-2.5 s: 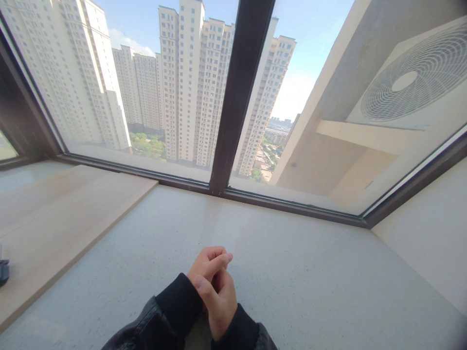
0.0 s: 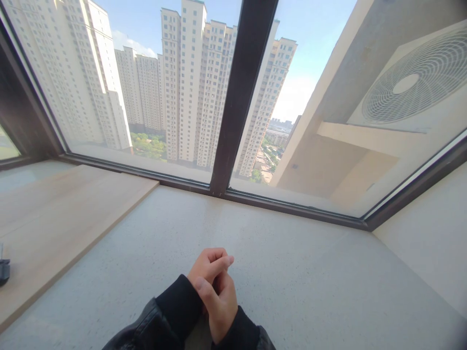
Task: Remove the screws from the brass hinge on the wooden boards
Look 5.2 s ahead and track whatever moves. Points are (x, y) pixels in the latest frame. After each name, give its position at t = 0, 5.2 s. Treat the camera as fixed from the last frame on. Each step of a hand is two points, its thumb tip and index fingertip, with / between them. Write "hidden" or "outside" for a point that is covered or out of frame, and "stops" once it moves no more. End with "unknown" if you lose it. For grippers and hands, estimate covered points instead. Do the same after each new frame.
right hand: (201, 278)/(199, 271) (200, 264)/(201, 258)

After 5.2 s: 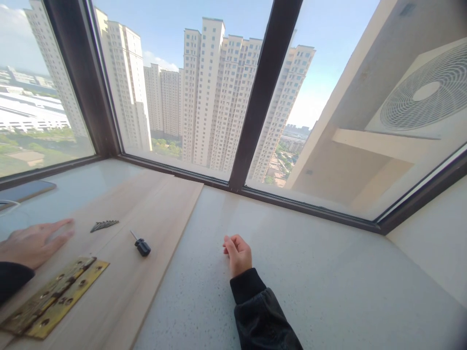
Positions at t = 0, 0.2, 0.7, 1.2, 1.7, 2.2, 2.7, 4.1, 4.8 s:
pair of light wooden boards: hidden hidden (183, 270) (224, 273) (237, 273) (237, 275) (235, 282) stops
black-handled screwdriver: (141, 245) (141, 245) (141, 245) (141, 245) (141, 245) (141, 245) (141, 245) (266, 279) (280, 270)
right hand: (225, 237)/(224, 235) (228, 237)/(231, 234) (242, 240)/(249, 235) (269, 252)/(274, 245) unknown

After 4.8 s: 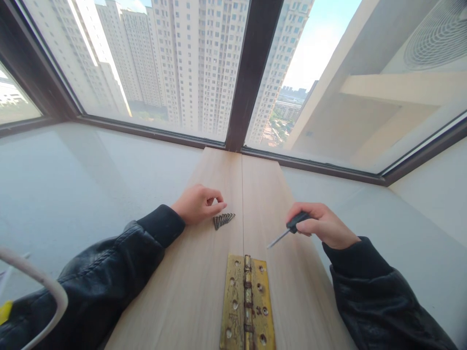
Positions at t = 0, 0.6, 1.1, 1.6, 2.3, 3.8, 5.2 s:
black-handled screwdriver: (292, 227) (283, 240) (285, 241) (276, 234) (275, 238) (269, 240) (281, 232)
right hand: (292, 225)/(286, 224) (284, 243)/(278, 241) (282, 241)/(278, 241) (272, 234)/(268, 234) (271, 237)/(265, 237) (268, 244)/(261, 243) (282, 227)/(278, 232)

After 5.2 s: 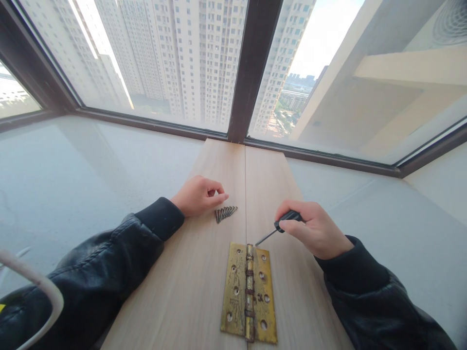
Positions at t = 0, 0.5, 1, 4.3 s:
left hand: (227, 196)/(221, 203) (227, 196)/(221, 203) (226, 196)/(222, 202) (216, 187)/(209, 171)

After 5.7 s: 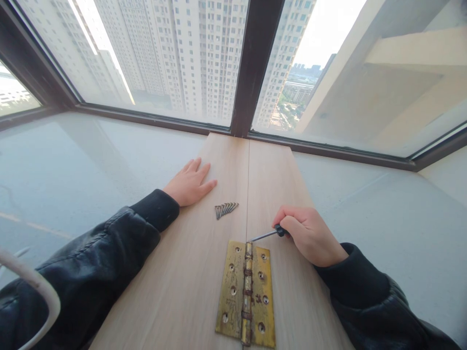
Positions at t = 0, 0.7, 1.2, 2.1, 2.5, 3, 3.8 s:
black-handled screwdriver: (279, 230) (279, 231) (281, 230) (275, 207) stops
left hand: (215, 181)/(208, 164) (215, 181)/(208, 164) (215, 180)/(209, 166) (217, 212)/(225, 203) (217, 213)/(224, 206) (216, 212)/(225, 207) (211, 219)/(214, 214)
right hand: (283, 219)/(276, 232) (282, 218)/(276, 231) (284, 218)/(277, 229) (279, 208)/(276, 206) stops

